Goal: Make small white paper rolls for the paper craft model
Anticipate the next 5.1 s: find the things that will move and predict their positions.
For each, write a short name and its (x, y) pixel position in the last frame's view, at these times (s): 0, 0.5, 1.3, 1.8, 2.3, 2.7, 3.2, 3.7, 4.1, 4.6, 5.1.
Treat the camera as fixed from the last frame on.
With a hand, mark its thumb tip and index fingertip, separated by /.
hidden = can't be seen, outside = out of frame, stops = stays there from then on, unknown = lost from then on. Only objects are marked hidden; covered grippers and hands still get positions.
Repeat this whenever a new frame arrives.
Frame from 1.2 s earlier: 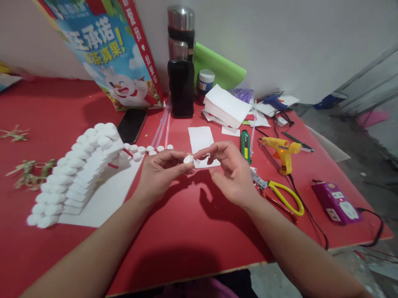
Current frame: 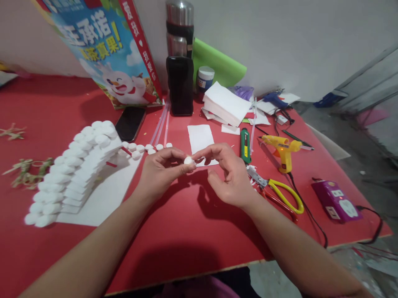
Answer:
small white paper roll: (188, 161) (189, 162) (189, 163) (190, 164) (189, 165) (189, 164) (187, 162) (184, 159) (175, 151) (179, 153) (186, 157)
left hand: (197, 165)/(188, 162) (198, 167)/(186, 165) (200, 168)/(186, 165) (199, 169)/(188, 166) (198, 169)/(187, 167) (196, 168)/(185, 167) (196, 165)/(183, 166) (193, 163)/(181, 162) (183, 152)/(170, 152) (187, 156)/(175, 154) (192, 160)/(181, 155)
right hand: (208, 175)/(200, 159) (206, 175)/(201, 157) (209, 174)/(203, 153) (208, 180)/(199, 155) (207, 181)/(197, 156) (205, 180)/(196, 155) (206, 172)/(207, 145) (202, 179)/(202, 147) (204, 159)/(208, 142) (221, 136)/(226, 152) (239, 138)/(239, 127)

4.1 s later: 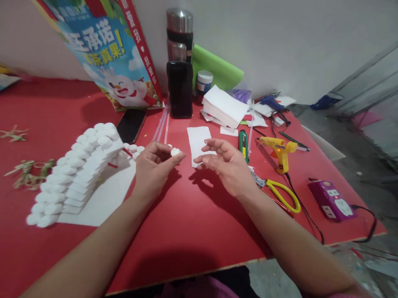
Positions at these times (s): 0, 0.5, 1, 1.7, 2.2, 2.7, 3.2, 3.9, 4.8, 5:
small white paper roll: (175, 152) (179, 154) (185, 158) (194, 167) (195, 169) (191, 165) (190, 162) (194, 161) (191, 158) (192, 158)
left hand: (183, 153)/(170, 154) (187, 157)/(175, 156) (192, 161)/(181, 156) (200, 171)/(197, 165) (200, 175)/(198, 167) (200, 172)/(189, 163) (198, 168)/(188, 161) (198, 164)/(195, 162) (194, 160)/(192, 160) (194, 162)/(191, 159)
right hand: (203, 159)/(207, 143) (219, 138)/(224, 153) (237, 140)/(237, 129) (196, 162)/(203, 165) (197, 167)/(205, 169) (200, 158)/(199, 160) (203, 154)/(205, 161) (200, 160)/(200, 166) (202, 161)/(203, 167) (230, 163)/(220, 161)

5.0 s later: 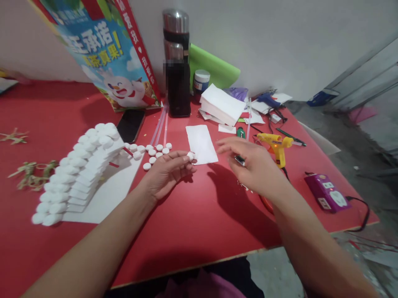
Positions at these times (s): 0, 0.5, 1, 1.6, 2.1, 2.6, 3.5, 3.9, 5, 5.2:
small white paper roll: (190, 156) (193, 158) (194, 157) (199, 163) (200, 164) (203, 166) (199, 168) (201, 171) (206, 172) (205, 172)
scissors with red and yellow handles: (265, 199) (262, 180) (259, 181) (225, 180) (225, 182) (228, 187) (226, 181) (221, 178) (233, 183) (255, 179)
left hand: (192, 159)/(190, 156) (196, 160)/(192, 157) (195, 161)/(193, 158) (203, 168)/(202, 162) (204, 167)/(201, 163) (207, 170)/(202, 167) (199, 167)/(198, 166) (198, 172)/(199, 172) (202, 173)/(208, 175) (203, 174)/(206, 175)
right hand: (227, 159)/(218, 158) (278, 193)/(262, 171) (251, 191)/(253, 178) (216, 190)/(223, 179) (216, 190)/(222, 182) (219, 193)/(223, 186) (211, 202)/(223, 175) (203, 196)/(217, 170) (225, 188)/(229, 177) (238, 189)/(243, 170)

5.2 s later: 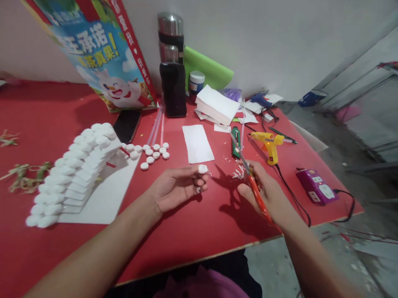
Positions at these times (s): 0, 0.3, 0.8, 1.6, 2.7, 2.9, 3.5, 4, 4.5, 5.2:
small white paper roll: (203, 169) (204, 168) (205, 171) (193, 159) (174, 148) (178, 159) (173, 155) (175, 155) hidden hidden
scissors with red and yellow handles: (250, 175) (245, 173) (270, 174) (269, 167) stops
left hand: (200, 171)/(203, 172) (204, 173)/(204, 170) (208, 175)/(205, 170) (196, 163)/(192, 160) (176, 151)/(173, 148) (178, 159)/(176, 159) (175, 158)/(174, 153) (166, 142)/(173, 146) (181, 156)/(189, 156) (180, 157)/(188, 155)
right hand: (234, 185)/(239, 166) (228, 186)/(238, 164) (261, 178)/(268, 167) (192, 154)/(199, 164) (166, 210)/(175, 170) (190, 209)/(198, 172) (239, 145)/(245, 159) (234, 133)/(238, 142) (198, 162)/(196, 163) (201, 158)/(199, 160)

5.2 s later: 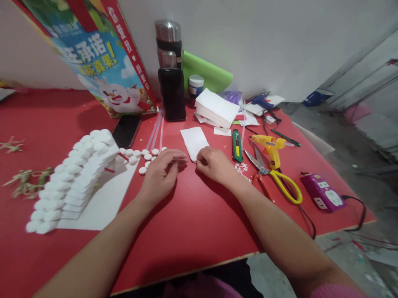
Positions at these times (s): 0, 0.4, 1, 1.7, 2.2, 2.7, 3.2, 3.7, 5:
white paper sheet: (196, 144) (197, 146) (195, 146) (195, 146) (193, 147) (193, 149) (184, 158) (191, 163) (203, 173)
left hand: (177, 162)/(186, 160) (177, 162)/(186, 160) (178, 162)/(187, 159) (184, 164)/(190, 161) (187, 169)/(194, 159) (189, 173)/(195, 157) (183, 154)/(180, 148) (172, 145)/(180, 146) (183, 159)/(180, 156)
right hand: (200, 163)/(198, 164) (204, 159)/(201, 164) (202, 166)/(200, 167) (201, 168)/(200, 168) (202, 164)/(201, 167) (208, 151)/(208, 154) (215, 157)/(216, 156) (210, 145)/(213, 153) (202, 159)/(195, 153)

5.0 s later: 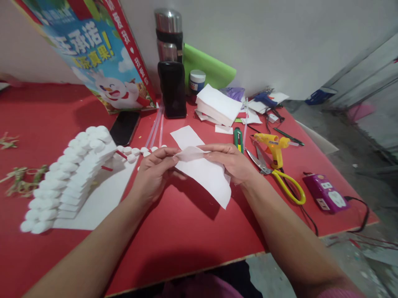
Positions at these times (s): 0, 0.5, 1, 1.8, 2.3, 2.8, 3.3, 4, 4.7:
white paper sheet: (204, 174) (205, 180) (197, 178) (202, 177) (201, 172) (201, 173) (204, 176) stops
left hand: (183, 158)/(180, 155) (186, 157)/(187, 157) (185, 160)/(185, 155) (190, 165)/(186, 160) (184, 160)/(180, 156) (185, 162)/(179, 162) (190, 167)/(185, 157) (183, 158)/(187, 157) (183, 161)/(185, 162)
right hand: (203, 158)/(195, 152) (204, 163)/(196, 166) (205, 152)/(205, 152) (196, 170)/(204, 168) (198, 162)/(193, 155) (207, 164)/(198, 162) (201, 159)/(203, 160) (197, 169)/(188, 163) (194, 169)/(191, 168)

